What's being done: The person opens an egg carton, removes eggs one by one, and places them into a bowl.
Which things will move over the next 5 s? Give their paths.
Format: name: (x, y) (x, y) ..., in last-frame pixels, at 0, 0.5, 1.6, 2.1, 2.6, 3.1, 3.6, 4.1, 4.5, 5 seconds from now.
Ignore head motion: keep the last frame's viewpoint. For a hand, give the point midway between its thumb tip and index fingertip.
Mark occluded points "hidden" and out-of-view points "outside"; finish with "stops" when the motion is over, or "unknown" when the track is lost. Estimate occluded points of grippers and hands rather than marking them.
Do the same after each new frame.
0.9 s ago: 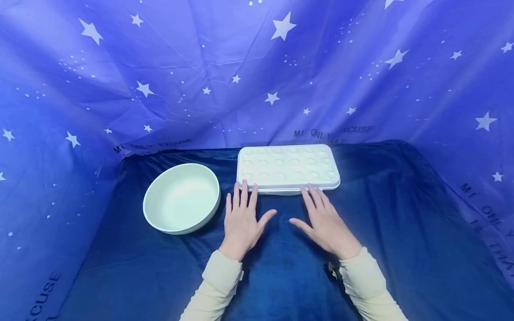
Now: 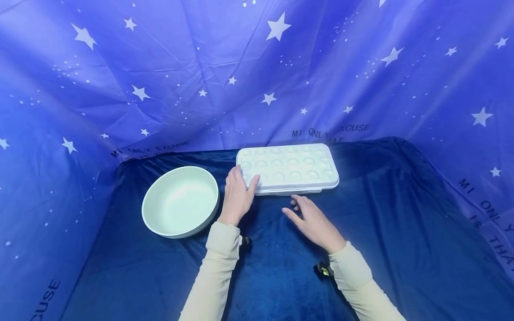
left hand: (255, 170) (248, 170) (247, 174) (247, 174) (247, 174) (247, 173) (246, 173) (247, 174) (237, 171) (239, 173)
right hand: (295, 203) (288, 199) (291, 194) (291, 194) (292, 195) (291, 194) (290, 195) (293, 196) (295, 194) (297, 191)

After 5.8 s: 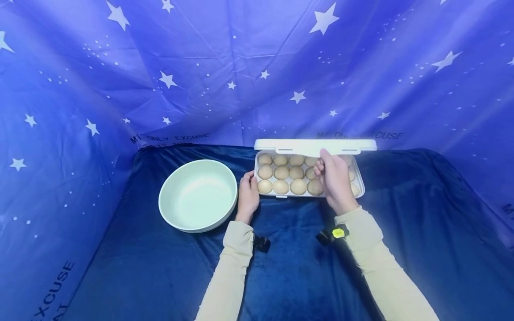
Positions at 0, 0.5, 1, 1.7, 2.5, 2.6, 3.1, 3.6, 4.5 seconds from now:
white plastic egg carton lid: (315, 146) (312, 131) (309, 125) stops
left hand: (261, 174) (260, 175) (260, 174) (260, 174) (265, 175) (267, 173) (254, 168) (190, 177) (166, 191)
right hand: (330, 157) (325, 124) (321, 109) (318, 120) (305, 171) (302, 172) (286, 177) (282, 183) (273, 187)

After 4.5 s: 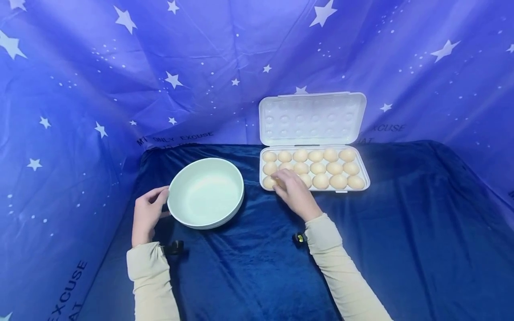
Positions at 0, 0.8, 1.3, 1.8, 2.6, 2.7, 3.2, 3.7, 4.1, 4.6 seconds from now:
beige egg: (268, 183) (269, 183) (269, 182) (272, 177) (239, 176) (233, 179) (221, 191) (217, 194) (224, 200) (188, 198)
right hand: (278, 182) (276, 180) (275, 181) (273, 179) (243, 177) (238, 180) (230, 193) (230, 197) (227, 191) (241, 175)

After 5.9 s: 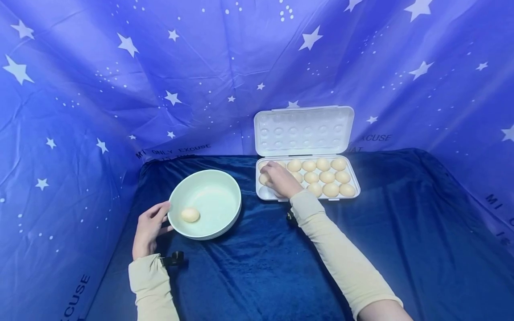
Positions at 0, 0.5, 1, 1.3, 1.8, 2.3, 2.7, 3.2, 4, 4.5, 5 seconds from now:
beige egg: (264, 179) (265, 177) (248, 171) (236, 174) (224, 187) (222, 194) (219, 197) (220, 199) (222, 213) stops
right hand: (270, 177) (268, 176) (254, 171) (242, 174) (230, 188) (229, 193) (227, 196) (227, 197) (244, 171) (261, 163) (268, 165)

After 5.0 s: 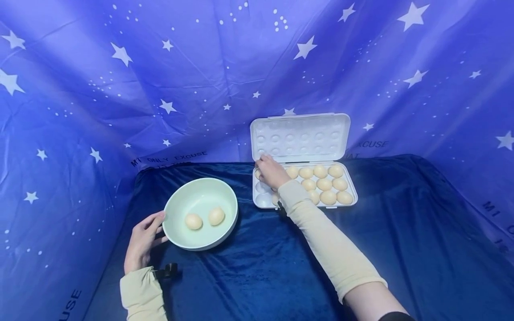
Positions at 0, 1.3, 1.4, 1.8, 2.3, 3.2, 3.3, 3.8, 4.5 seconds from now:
beige egg: (259, 174) (240, 171) (235, 173) (222, 181) (216, 196) (216, 206) stops
right hand: (264, 172) (247, 171) (243, 172) (229, 180) (223, 195) (223, 202) (223, 201) (223, 199) (244, 194)

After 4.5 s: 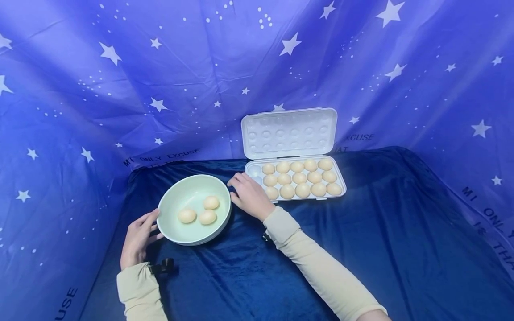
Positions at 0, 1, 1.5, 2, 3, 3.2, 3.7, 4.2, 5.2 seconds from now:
beige egg: (271, 193) (267, 192) (267, 192) (259, 183) (219, 194) (217, 199) (214, 208) (216, 212) (211, 211)
right hand: (236, 189) (270, 193) (272, 193) (262, 183) (220, 194) (219, 200) (222, 206) (220, 207) (244, 183)

